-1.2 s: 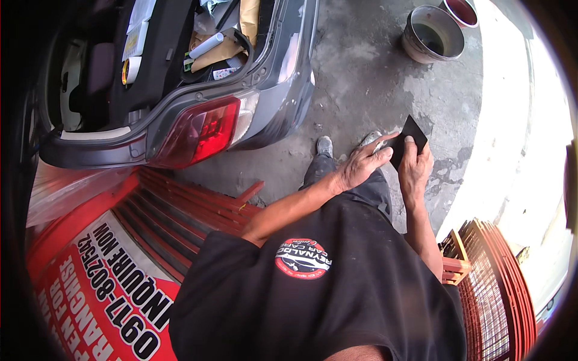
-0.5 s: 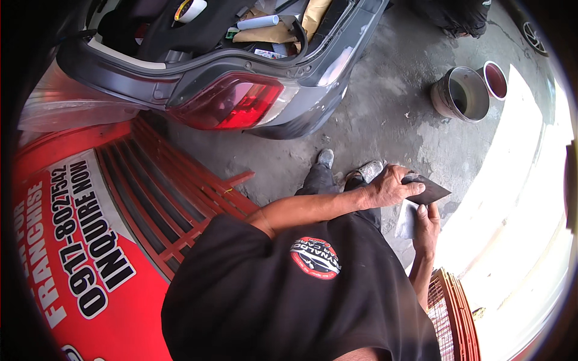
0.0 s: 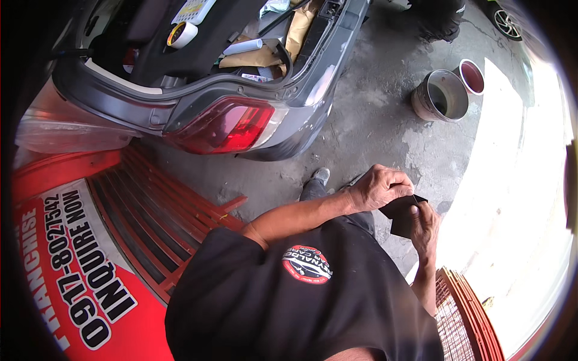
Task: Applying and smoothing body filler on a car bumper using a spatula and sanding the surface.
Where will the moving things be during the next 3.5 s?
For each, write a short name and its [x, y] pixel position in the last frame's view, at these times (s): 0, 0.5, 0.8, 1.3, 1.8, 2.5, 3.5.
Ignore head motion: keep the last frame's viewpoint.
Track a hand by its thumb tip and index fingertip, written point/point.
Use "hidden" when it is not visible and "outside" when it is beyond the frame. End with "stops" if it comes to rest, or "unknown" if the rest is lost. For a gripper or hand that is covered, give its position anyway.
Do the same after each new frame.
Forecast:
dark rectangular metal spatula blade: [403, 204] [441, 204] [429, 174] [449, 169] [465, 165] [443, 173] [418, 222]
dark rectangular metal spatula blade: [404, 227] [415, 226] [394, 193] [408, 161] [444, 187] [423, 168] [433, 194]
left hand: [413, 192]/[408, 189] [365, 198]/[356, 192] [389, 196]/[394, 189] [410, 138]/[420, 144] [451, 184]/[453, 163] [426, 165]/[430, 153] [433, 187]/[430, 183]
right hand: [413, 206]/[417, 214] [450, 222]/[437, 220] [429, 193]/[429, 182] [390, 187]/[402, 166] [469, 170]/[461, 167] [441, 175]/[444, 162] [432, 205]/[428, 193]

